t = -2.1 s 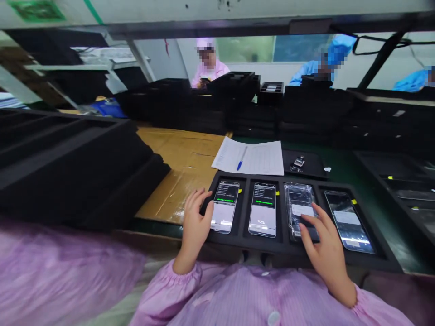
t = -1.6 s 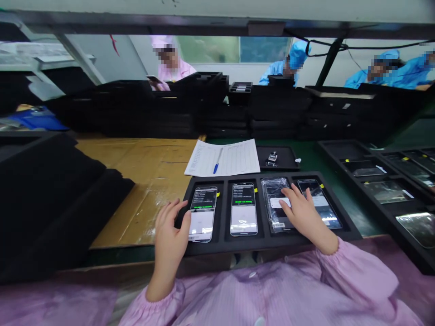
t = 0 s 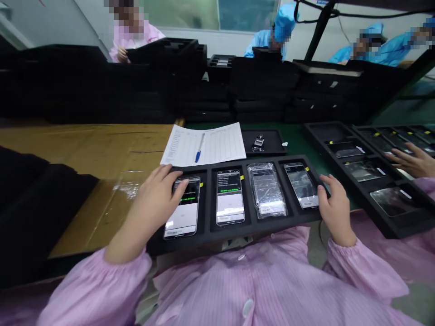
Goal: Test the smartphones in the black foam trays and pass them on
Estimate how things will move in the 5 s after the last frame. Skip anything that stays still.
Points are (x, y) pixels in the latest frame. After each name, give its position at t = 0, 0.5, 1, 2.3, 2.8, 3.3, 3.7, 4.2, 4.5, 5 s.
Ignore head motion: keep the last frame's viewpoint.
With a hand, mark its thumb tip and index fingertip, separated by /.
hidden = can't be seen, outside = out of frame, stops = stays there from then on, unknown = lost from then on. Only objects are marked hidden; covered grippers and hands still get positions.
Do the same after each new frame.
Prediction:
smartphone with yellow tag: (184, 206) (184, 206) (174, 204) (179, 202) (209, 196) (164, 194) (190, 199) stops
smartphone with yellow tag: (230, 196) (230, 196) (230, 196) (230, 196) (230, 196) (230, 196) (230, 196) (238, 195) (230, 186) (223, 180)
small metal test plug: hidden hidden hidden hidden hidden (245, 210) (251, 212) (257, 213) (266, 208) (284, 198)
left hand: (190, 181)/(188, 178) (187, 173)/(186, 179) (157, 161)/(168, 175) (148, 187)/(181, 186) (213, 204)/(199, 186) (174, 196)/(156, 177) (223, 202)/(216, 178) (239, 197)/(212, 174) (235, 190)/(222, 173) (232, 191)/(210, 181)
right hand: (320, 187)/(318, 177) (314, 192)/(310, 184) (284, 196)/(283, 187) (313, 218)/(289, 208) (218, 239)/(222, 238) (246, 214)/(250, 224) (259, 202)/(257, 207) (260, 212)/(265, 222) (259, 232)/(266, 230) (243, 218)/(249, 224)

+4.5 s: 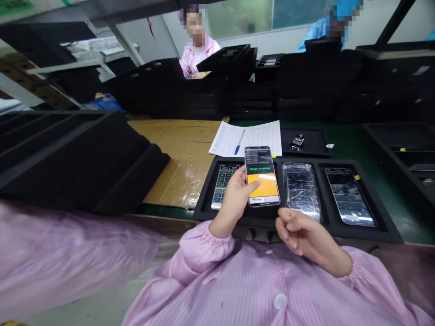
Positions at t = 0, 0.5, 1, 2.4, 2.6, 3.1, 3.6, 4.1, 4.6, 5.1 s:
smartphone with yellow tag: (262, 176) (260, 166) (268, 187) (274, 182) stops
smartphone in clear plastic bag: (301, 191) (301, 191) (301, 191) (301, 191) (301, 191) (315, 188) (315, 163) (309, 159) (327, 184) (327, 184)
smartphone with yellow tag: (348, 196) (348, 196) (348, 196) (348, 196) (348, 196) (348, 196) (348, 196) (348, 196) (348, 196) (355, 187)
small metal test plug: (295, 205) (317, 200) (340, 194) (341, 211) (340, 211) (346, 215) (351, 212) (356, 209) (386, 205) (410, 224)
left hand: (266, 181)/(256, 164) (263, 179)/(245, 167) (263, 186)/(258, 167) (306, 162)/(298, 172) (306, 164)/(296, 173) (319, 164)/(321, 171) (327, 178)/(312, 160) (312, 173)/(298, 158) (335, 192)/(341, 165) (366, 194)/(339, 165)
right hand: (284, 224)/(292, 225) (270, 206)/(275, 215) (341, 197)/(345, 207) (346, 210)/(345, 225) (345, 210)/(344, 225) (352, 215)/(351, 228) (324, 204)/(317, 203) (358, 208)/(357, 221) (391, 210)/(387, 219) (424, 235)/(414, 242)

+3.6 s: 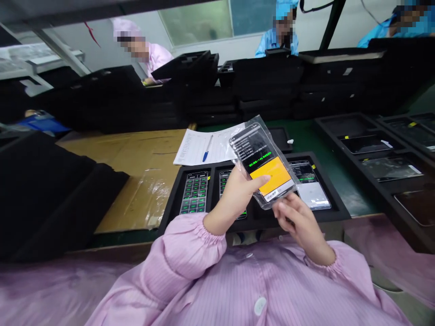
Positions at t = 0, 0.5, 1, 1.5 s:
smartphone in clear plastic bag: (262, 163) (256, 161) (272, 181) (272, 181)
small metal test plug: (303, 203) (307, 199) (331, 190) (349, 203)
left hand: (275, 175)/(264, 159) (267, 172)/(255, 159) (292, 185)/(294, 159) (318, 182)/(296, 160)
right hand: (278, 200)/(276, 200) (308, 197)/(310, 209) (334, 193)/(333, 202) (358, 210)/(353, 218)

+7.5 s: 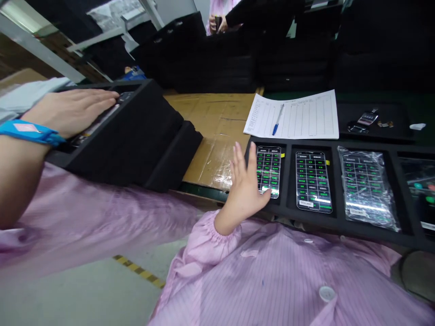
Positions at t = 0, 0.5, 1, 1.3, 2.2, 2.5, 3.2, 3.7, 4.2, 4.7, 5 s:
left hand: (272, 189)/(254, 142) (276, 197)/(270, 148) (277, 176)/(270, 137) (276, 164)/(263, 133) (271, 162)/(283, 149) (272, 162)/(285, 149) (317, 151)/(320, 143) (326, 156)/(322, 135) (320, 171)/(315, 139) (320, 172)/(317, 141) (321, 170)/(313, 133)

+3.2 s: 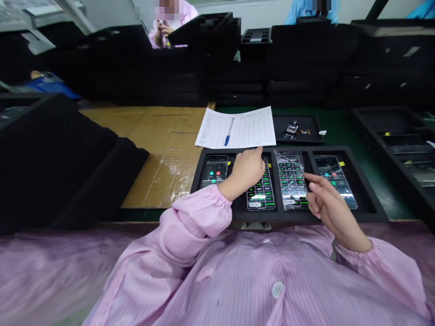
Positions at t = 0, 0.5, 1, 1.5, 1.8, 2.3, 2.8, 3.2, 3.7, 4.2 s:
left hand: (259, 159)/(262, 152) (267, 162)/(262, 144) (266, 176)/(259, 149) (266, 176)/(261, 150) (266, 175)/(256, 143) (208, 188)/(218, 175) (211, 199)/(221, 184) (217, 193)/(220, 177) (214, 191)/(218, 170) (204, 173)/(208, 162)
right hand: (309, 182)/(304, 176) (309, 183)/(304, 177) (355, 183)/(363, 171) (333, 183)/(323, 172) (291, 186)/(279, 174) (263, 191)/(254, 183) (271, 198)/(261, 193) (319, 191)/(310, 185) (363, 188)/(350, 182) (354, 190)/(350, 178)

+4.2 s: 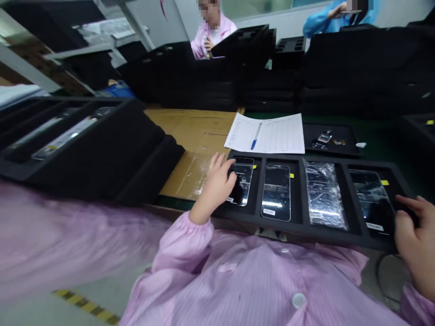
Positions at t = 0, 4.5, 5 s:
left hand: (232, 172)/(236, 162) (242, 180)/(235, 167) (227, 184)/(227, 174)

